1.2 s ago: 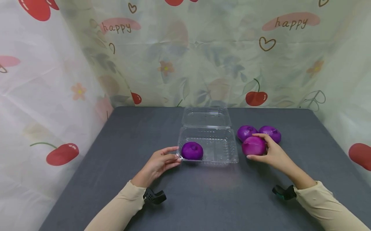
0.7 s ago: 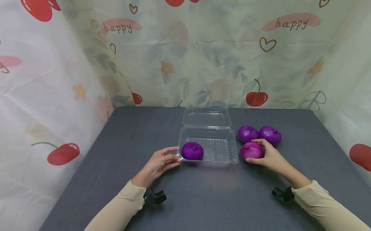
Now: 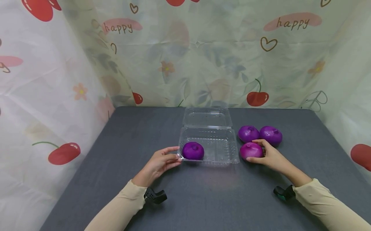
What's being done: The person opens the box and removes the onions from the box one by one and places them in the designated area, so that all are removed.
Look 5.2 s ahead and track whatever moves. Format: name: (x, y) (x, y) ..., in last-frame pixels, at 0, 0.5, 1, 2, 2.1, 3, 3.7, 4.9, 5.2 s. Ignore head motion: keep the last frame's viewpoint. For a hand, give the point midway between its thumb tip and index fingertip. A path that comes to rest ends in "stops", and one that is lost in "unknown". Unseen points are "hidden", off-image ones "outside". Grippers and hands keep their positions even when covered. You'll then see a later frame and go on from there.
right hand: (248, 148) (249, 148) (248, 149) (248, 149) (248, 150) (248, 150) (247, 150) (214, 126) (196, 135)

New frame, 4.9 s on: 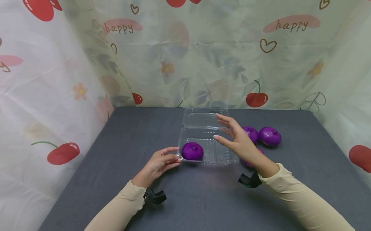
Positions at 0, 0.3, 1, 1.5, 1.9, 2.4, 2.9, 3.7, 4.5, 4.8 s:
dark purple onion: (192, 152) (192, 152) (192, 151) (194, 148) (204, 138) (238, 125) (272, 131) (278, 156) stops
right hand: (214, 126) (195, 136) (188, 147) (191, 144) (202, 134) (235, 120) (269, 125) (274, 149) stops

